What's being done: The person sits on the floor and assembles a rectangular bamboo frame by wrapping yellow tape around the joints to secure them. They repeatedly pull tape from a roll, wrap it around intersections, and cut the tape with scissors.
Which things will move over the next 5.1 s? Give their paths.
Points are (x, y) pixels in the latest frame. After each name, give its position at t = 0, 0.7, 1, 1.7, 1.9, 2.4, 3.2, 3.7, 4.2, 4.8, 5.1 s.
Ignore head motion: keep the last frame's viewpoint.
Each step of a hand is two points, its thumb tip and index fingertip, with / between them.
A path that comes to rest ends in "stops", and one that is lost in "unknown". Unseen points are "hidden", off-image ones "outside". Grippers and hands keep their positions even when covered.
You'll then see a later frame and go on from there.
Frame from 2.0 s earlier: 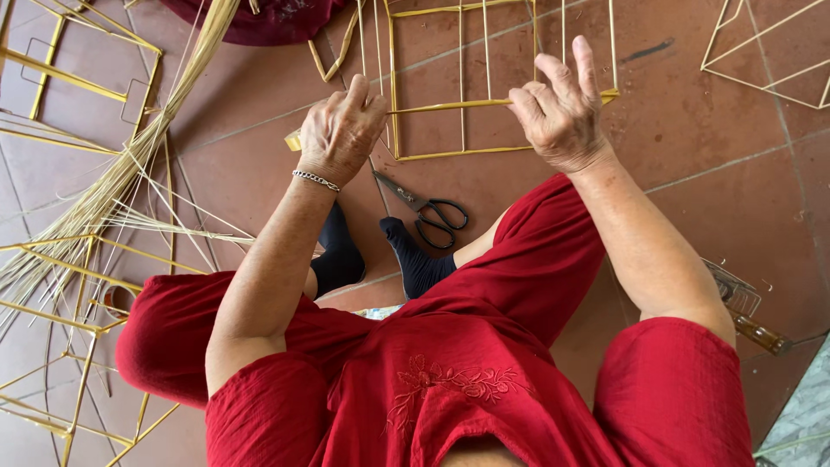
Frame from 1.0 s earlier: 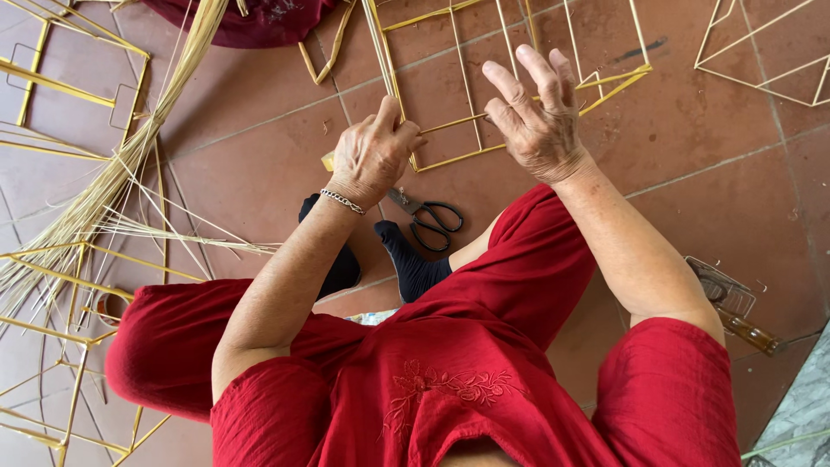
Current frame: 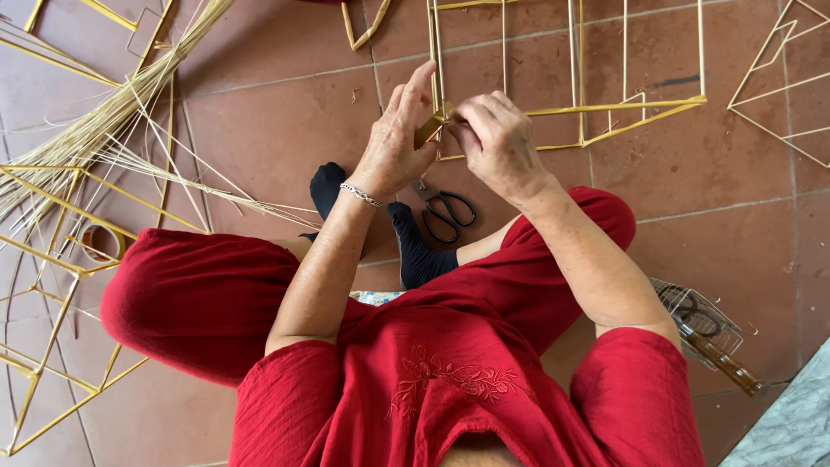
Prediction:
yellow-taped bamboo house frame: (558, 65) (557, 57) (557, 57) (526, 42) (527, 44) (527, 62) (539, 64) (541, 60) (581, 50) (569, 52) (568, 55)
yellow tape roll: (428, 130) (413, 154) (434, 125) (552, 125) (548, 129) (396, 107) (323, 82) (328, 78) (380, 105) (388, 118) (388, 115)
left hand: (436, 143)/(431, 72) (419, 130)/(411, 133) (440, 114)/(428, 132) (537, 99)/(544, 108) (533, 113)/(535, 119) (407, 78)/(396, 86) (410, 88)/(406, 78) (421, 92)/(411, 91) (462, 127)/(474, 111) (477, 136)/(468, 124) (472, 136)/(470, 120)
right hand: (456, 123)/(457, 111) (451, 121)/(464, 127) (492, 72)/(509, 85) (652, 111)/(644, 123) (633, 120)/(637, 124) (633, 123)/(653, 117) (640, 122)/(670, 117) (597, 116)/(601, 117) (689, 101)/(694, 93) (587, 94)/(594, 101) (623, 88)/(617, 84)

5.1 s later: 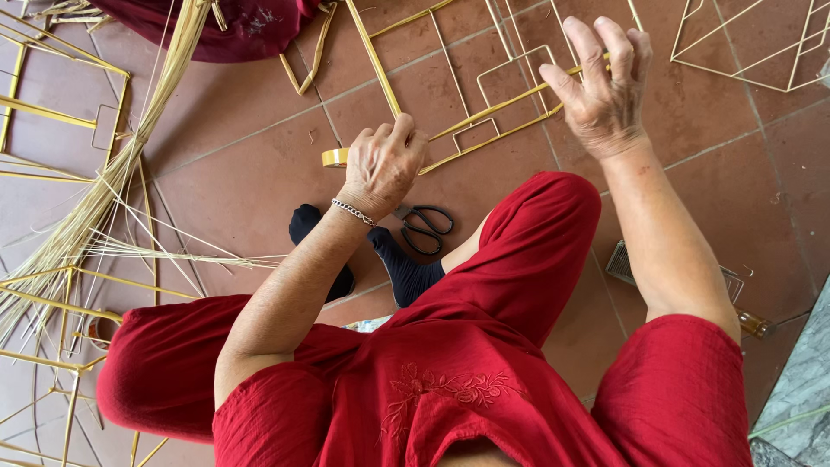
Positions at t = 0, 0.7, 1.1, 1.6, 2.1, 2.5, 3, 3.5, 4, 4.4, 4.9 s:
yellow-taped bamboo house frame: (493, 62) (490, 52) (497, 42) (486, 72) (486, 72) (486, 72) (486, 72) (486, 72) (486, 72) (476, 50) (521, 48)
yellow tape roll: (340, 157) (336, 147) (335, 150) (348, 160) (362, 169) (367, 158) (362, 169) (379, 165) (399, 161) (397, 164) (395, 170)
black scissors: (410, 218) (410, 218) (415, 211) (397, 217) (454, 240) (438, 223) (414, 198) (400, 207) (402, 215) (423, 209) (423, 209)
left hand: (425, 156)/(418, 143) (415, 131)/(408, 130) (404, 131)/(406, 123) (392, 121)/(392, 76) (392, 133)/(371, 127) (384, 130)/(379, 133) (385, 136)/(381, 136) (377, 173)/(373, 168) (401, 158)/(398, 149) (426, 196)/(428, 191) (413, 151)/(409, 141)
right hand: (556, 78)/(549, 76) (442, 182)/(446, 173) (429, 225)/(425, 213) (408, 237)/(410, 205) (467, 261)/(450, 228) (461, 241)/(442, 205) (433, 210)/(424, 183) (398, 226)/(412, 196) (410, 200)/(417, 185) (444, 127)/(436, 119) (631, 95)/(613, 102)

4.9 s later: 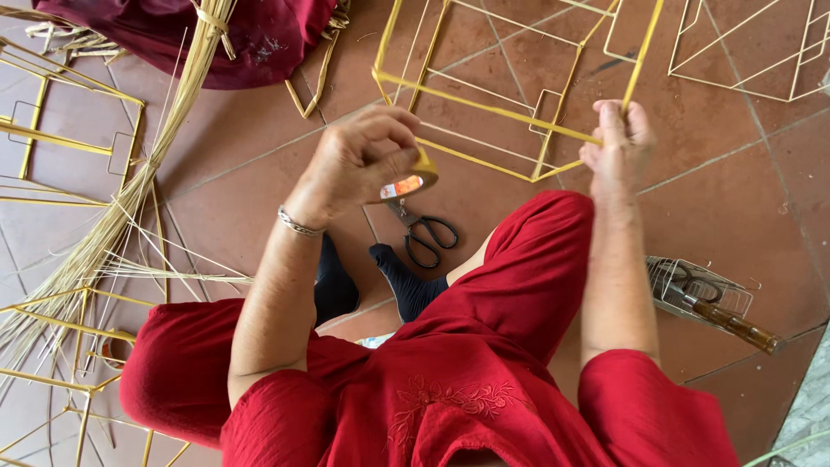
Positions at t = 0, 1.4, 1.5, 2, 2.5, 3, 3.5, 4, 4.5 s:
yellow-taped bamboo house frame: (512, 65) (506, 70) (506, 70) (503, 61) (497, 53) (502, 56) (500, 50) (510, 47) (502, 40)
yellow tape roll: (402, 175) (512, 107) (520, 100) (513, 68) (514, 55) (515, 56) (390, 61) (355, 100) (313, 107)
left hand: (418, 157)/(414, 148) (512, 138)/(506, 114) (513, 137)/(510, 115) (531, 46)/(522, 43) (528, 49)/(521, 47) (524, 38)/(522, 42) (414, 16)/(404, 25) (393, 72)/(352, 65) (389, 71)/(388, 63)
right hand: (618, 100)/(602, 108) (577, 71)/(586, 82) (587, 61)/(596, 73) (614, 4)/(615, 11) (603, 2)/(613, 2) (591, 5)/(598, 14) (591, 7)/(598, 10) (602, 11)/(610, 19) (583, 17)/(584, 11)

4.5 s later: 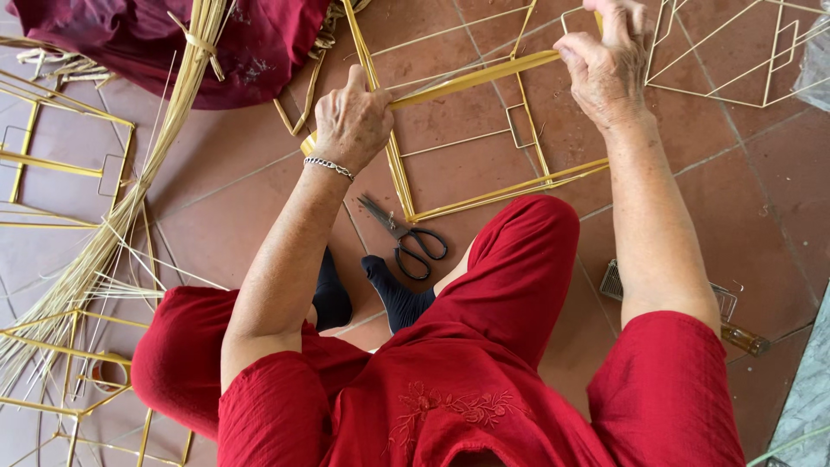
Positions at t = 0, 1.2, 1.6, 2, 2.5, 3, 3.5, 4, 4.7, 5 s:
yellow-taped bamboo house frame: (493, 84) (495, 89) (490, 97) (500, 106) (487, 95) (454, 81) stops
yellow tape roll: (315, 143) (319, 130) (331, 143) (382, 127) (389, 146) (384, 134) (384, 133) (387, 139) (343, 162) (386, 194)
black scissors: (401, 233) (401, 233) (401, 233) (409, 239) (412, 246) (456, 246) (459, 163) (454, 147) (436, 188) (427, 208)
left hand: (388, 110)/(387, 103) (387, 101)/(387, 98) (414, 97)/(391, 98) (378, 106)/(378, 102) (406, 109)/(386, 109) (395, 103)/(393, 102) (396, 93)/(395, 95) (398, 98)/(396, 98) (364, 126)/(365, 118) (396, 168)/(397, 164)
right hand: (565, 64)/(566, 59) (422, 111)/(414, 103) (398, 290)/(399, 277) (422, 277)/(423, 260) (429, 269)/(427, 250) (474, 272)/(450, 239) (474, 158)/(460, 192) (456, 136)/(452, 170) (432, 218)/(439, 194) (435, 225)/(443, 200)

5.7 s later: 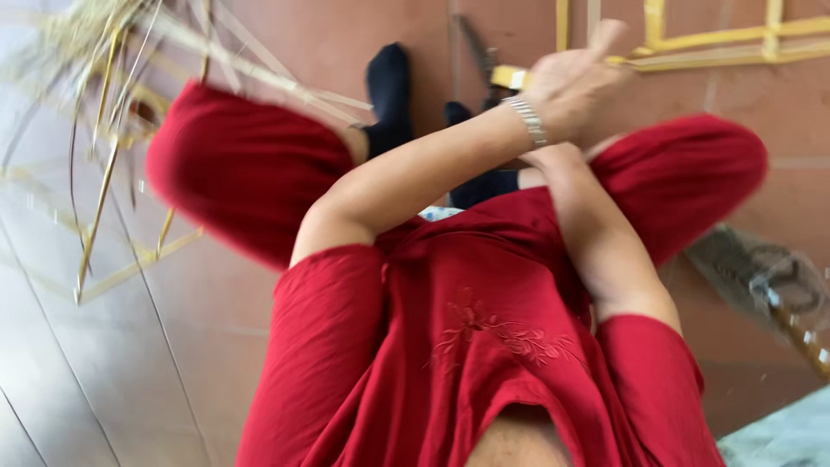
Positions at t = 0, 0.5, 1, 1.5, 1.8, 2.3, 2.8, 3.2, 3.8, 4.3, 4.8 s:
yellow-taped bamboo house frame: (707, 29) outside outside outside outside outside outside outside outside outside outside
yellow tape roll: (516, 79) (507, 47) outside outside outside outside outside outside outside outside outside
left hand: (602, 84)/(624, 73) (615, 21)/(628, 0) outside outside outside outside outside outside outside outside outside
right hand: (478, 109)/(483, 80) (607, 114)/(610, 101) outside outside outside outside outside outside outside outside outside

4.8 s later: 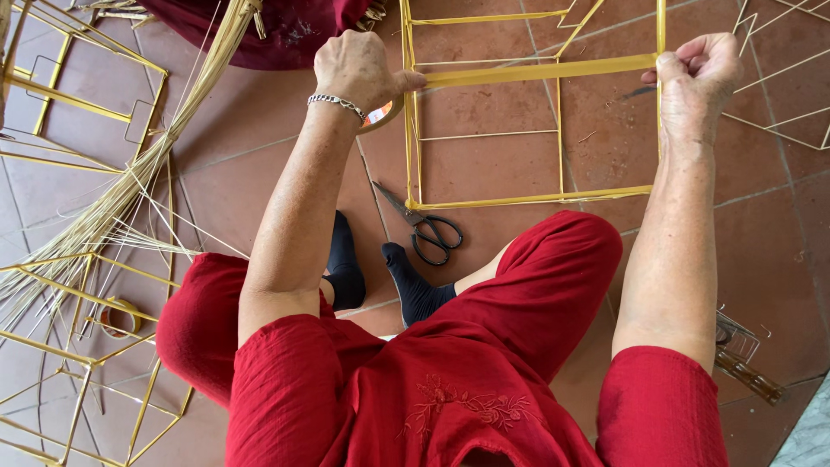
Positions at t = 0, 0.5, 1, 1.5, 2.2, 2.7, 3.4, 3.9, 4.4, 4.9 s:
yellow-taped bamboo house frame: (534, 88) (531, 74) (504, 88) (463, 113) (434, 163) (438, 192) (520, 43) (502, 18) (570, 20) (563, 29)
yellow tape roll: (376, 112) (334, 85) (358, 94) (375, 91) (376, 113) (414, 122) (435, 32) outside (554, 28) (358, 43)
left hand: (424, 90)/(370, 75) (415, 80)/(403, 79) (435, 81)/(430, 86) (447, 76)/(440, 79) (436, 80)/(437, 77) (432, 131)/(433, 112) (414, 43)/(413, 35) outside outside/(565, 3) (415, 11)/(377, 20)
right hand: (663, 61)/(683, 49) (644, 63)/(643, 54) (626, 58)/(635, 58) (475, 70)/(489, 75) (470, 86)/(479, 79) (452, 105)/(461, 97) outside outside (674, 19)/(669, 21) (668, 26)/(678, 6)

